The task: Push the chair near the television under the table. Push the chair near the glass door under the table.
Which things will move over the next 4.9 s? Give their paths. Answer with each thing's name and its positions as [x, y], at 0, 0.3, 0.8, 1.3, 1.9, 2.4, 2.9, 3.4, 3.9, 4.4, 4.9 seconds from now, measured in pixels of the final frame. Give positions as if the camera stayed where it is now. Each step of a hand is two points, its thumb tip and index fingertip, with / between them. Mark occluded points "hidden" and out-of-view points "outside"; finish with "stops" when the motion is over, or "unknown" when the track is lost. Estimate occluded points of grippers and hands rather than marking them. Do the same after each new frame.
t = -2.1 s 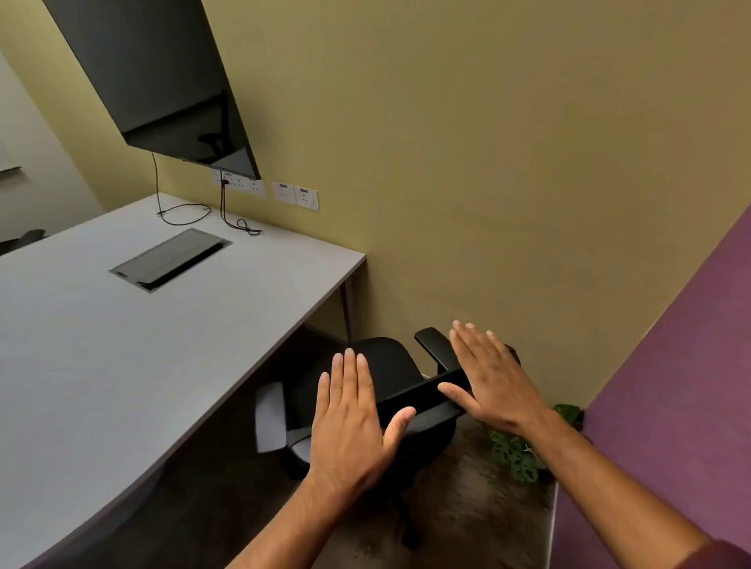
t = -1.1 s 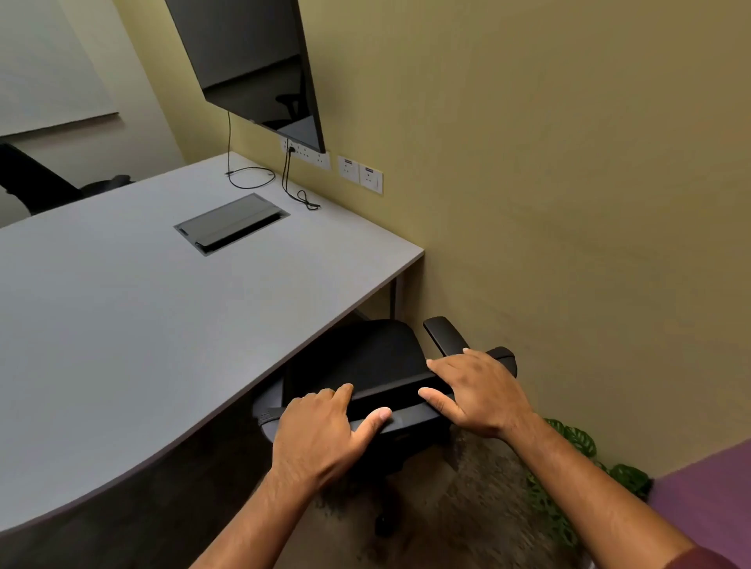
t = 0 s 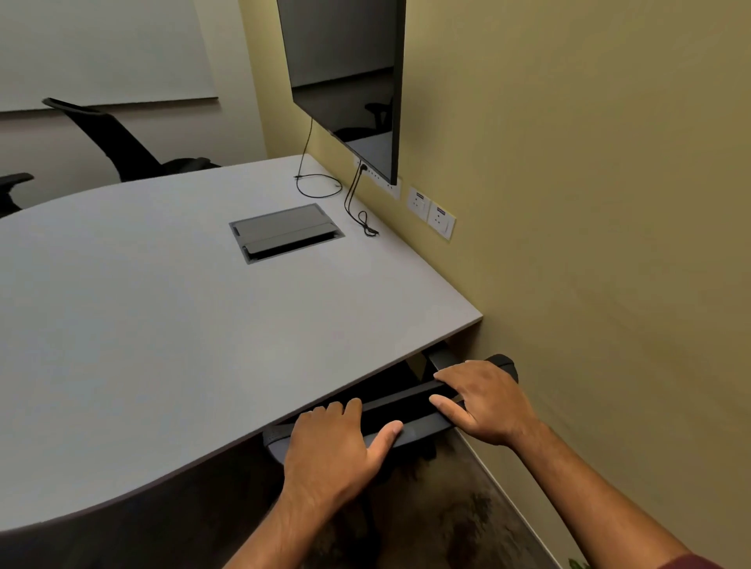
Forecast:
black office chair: [393, 432] [385, 410] [388, 403] [383, 401] [400, 381] stops
left hand: [399, 421]/[356, 419] [405, 380]/[362, 381] [413, 358]/[369, 364] [400, 356]/[360, 350] [222, 469]/[160, 436] outside unknown
right hand: [433, 386]/[439, 378] [430, 351]/[435, 347] [436, 330]/[437, 328] [419, 342]/[413, 325] [264, 427]/[269, 366] outside outside unknown

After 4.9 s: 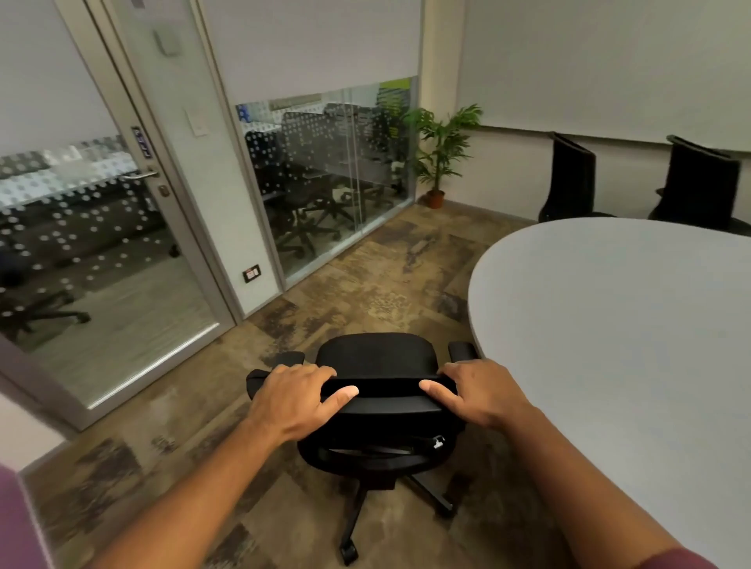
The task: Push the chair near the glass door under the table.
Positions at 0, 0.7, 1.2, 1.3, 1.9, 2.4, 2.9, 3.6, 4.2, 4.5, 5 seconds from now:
black office chair: [375, 422] [428, 464] [486, 498] [510, 512] [610, 564] outside outside outside outside outside outside
left hand: [352, 385]/[334, 372] [417, 445]/[391, 415] [512, 489]/[465, 455] [539, 502]/[485, 466] [674, 565]/[581, 504] outside/[597, 532] outside [741, 563]/[645, 510] outside/[649, 517] outside/[654, 485] [647, 526]/[603, 412]
right hand: [423, 380]/[451, 390] [506, 468]/[524, 473] [626, 529]/[629, 529] [664, 551]/[660, 546] outside outside outside outside outside outside [711, 552]/outside

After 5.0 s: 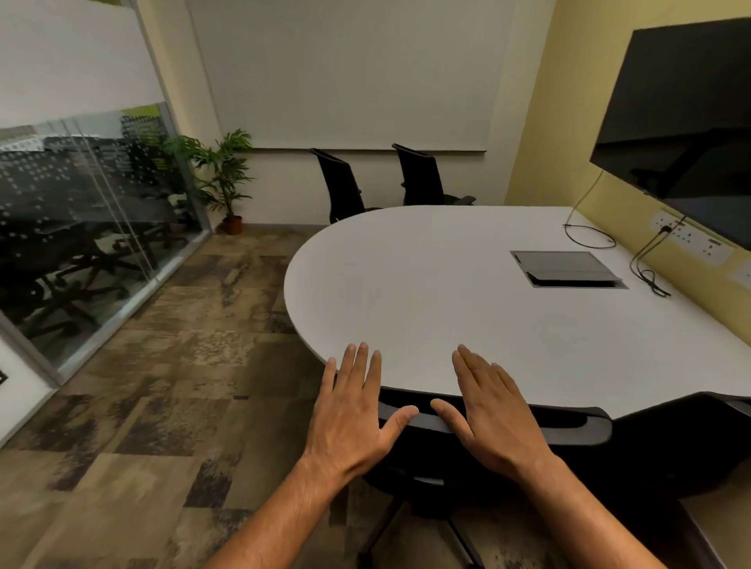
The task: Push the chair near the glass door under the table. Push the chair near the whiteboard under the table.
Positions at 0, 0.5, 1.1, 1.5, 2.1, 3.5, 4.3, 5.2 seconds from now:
left hand: [412, 405]/[374, 347] [276, 403]/[232, 350] [173, 330]/[135, 306] [174, 272]/[144, 254] [193, 222]/[178, 210] [274, 154]/[274, 147] [317, 149]/[326, 152] [313, 151]/[318, 158]
right hand: [440, 398]/[457, 348] [301, 387]/[327, 331] [190, 317]/[214, 285] [203, 268]/[220, 245] [216, 222]/[231, 205] [290, 151]/[305, 145] [327, 149]/[341, 162] [317, 154]/[324, 168]

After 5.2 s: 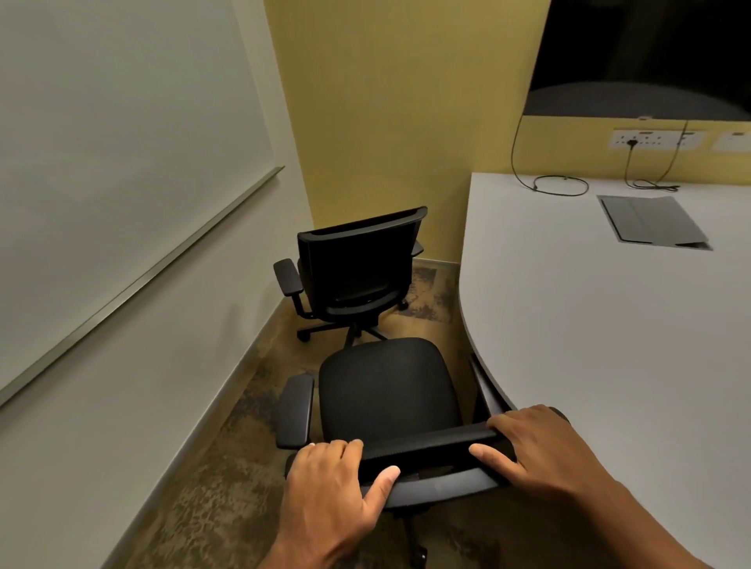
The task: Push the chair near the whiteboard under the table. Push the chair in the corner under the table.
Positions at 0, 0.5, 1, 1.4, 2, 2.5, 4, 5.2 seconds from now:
black office chair: [405, 452] [422, 491] [420, 482] [427, 450] [446, 392] [447, 360] [446, 316] [445, 279]
left hand: [391, 463]/[357, 453] [371, 511]/[352, 478] [363, 463]/[352, 433] [375, 402]/[371, 383] [412, 316]/[404, 318] [423, 274]/[428, 276] [433, 232]/[436, 237] [351, 227]/[341, 224]
right hand: [477, 443]/[494, 439] [476, 537]/[487, 495] [453, 516]/[481, 490] [448, 450]/[476, 471] [456, 359]/[480, 393] [450, 313]/[467, 345] [441, 267]/[458, 295] [366, 216]/[382, 224]

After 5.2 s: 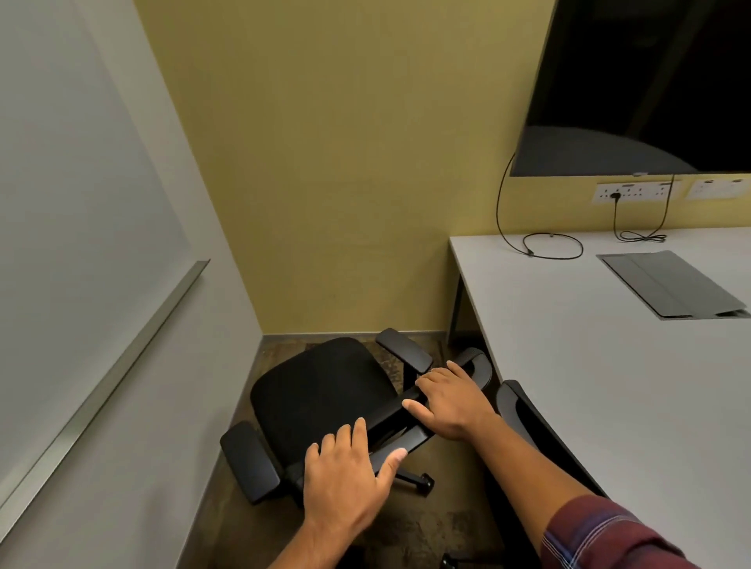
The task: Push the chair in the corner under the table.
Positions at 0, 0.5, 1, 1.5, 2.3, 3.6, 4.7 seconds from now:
black office chair: [358, 417] [351, 426] [351, 428] [354, 411] [376, 371] [426, 318] [451, 307]
left hand: [404, 452]/[360, 415] [368, 452]/[337, 434] [327, 439]/[310, 424] [290, 386]/[290, 374] [313, 312]/[322, 306] [398, 238]/[407, 242] [431, 226]/[439, 234]
right hand: [405, 397]/[419, 387] [395, 406]/[411, 408] [386, 405]/[413, 415] [353, 385]/[382, 402] [350, 333]/[375, 357] [398, 257]/[404, 278] [428, 243]/[436, 270]

